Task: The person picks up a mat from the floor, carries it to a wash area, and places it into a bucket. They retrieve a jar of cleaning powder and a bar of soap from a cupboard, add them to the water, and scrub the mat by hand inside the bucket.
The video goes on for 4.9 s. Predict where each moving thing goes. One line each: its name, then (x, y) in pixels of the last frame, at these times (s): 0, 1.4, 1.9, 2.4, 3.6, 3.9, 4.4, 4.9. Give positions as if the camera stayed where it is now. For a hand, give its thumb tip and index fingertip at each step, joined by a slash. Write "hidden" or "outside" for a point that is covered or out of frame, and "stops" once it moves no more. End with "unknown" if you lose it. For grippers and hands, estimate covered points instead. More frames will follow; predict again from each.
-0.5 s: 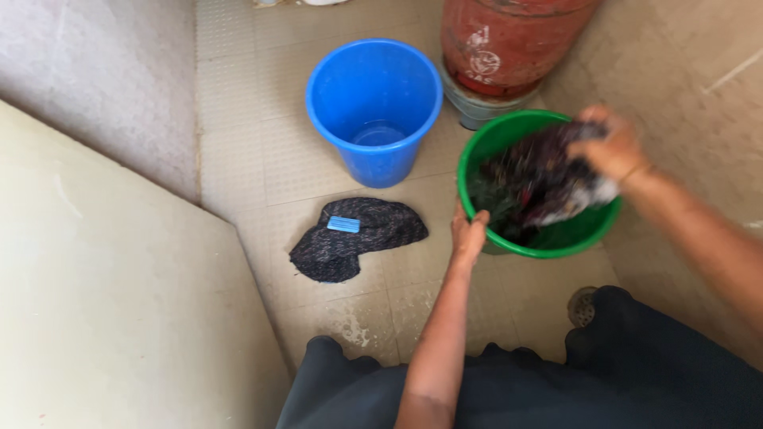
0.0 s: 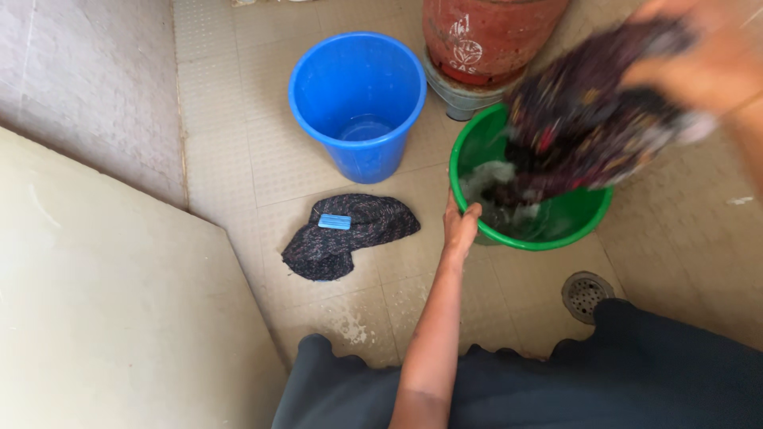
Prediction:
shaggy maroon mat: hidden (514, 199) (566, 109) (405, 243) (415, 278) (414, 291) (380, 317) (380, 317)
green plastic bucket: (528, 191) (509, 228) (538, 237) (534, 210) (525, 161) (517, 173) stops
left hand: (476, 209)/(455, 179) (471, 225)/(443, 195) (437, 196)/(457, 192) (377, 244)/(396, 227) (392, 280)/(385, 266) (379, 285)/(376, 274) (347, 293)/(345, 287) (348, 255)/(348, 246)

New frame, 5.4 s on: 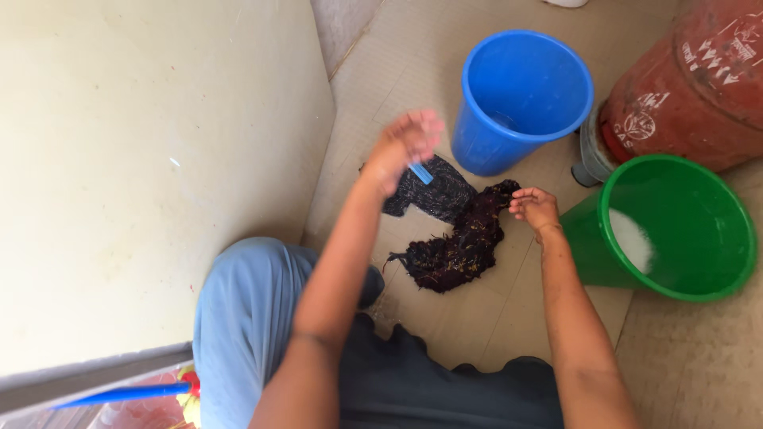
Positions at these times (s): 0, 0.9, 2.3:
shaggy maroon mat: (465, 244) (465, 244) (488, 204)
left hand: (426, 126)/(432, 116) (398, 121)/(404, 110) (377, 192)/(380, 186)
right hand: (525, 203)/(517, 195) (486, 219)/(475, 211) (520, 215)/(553, 210)

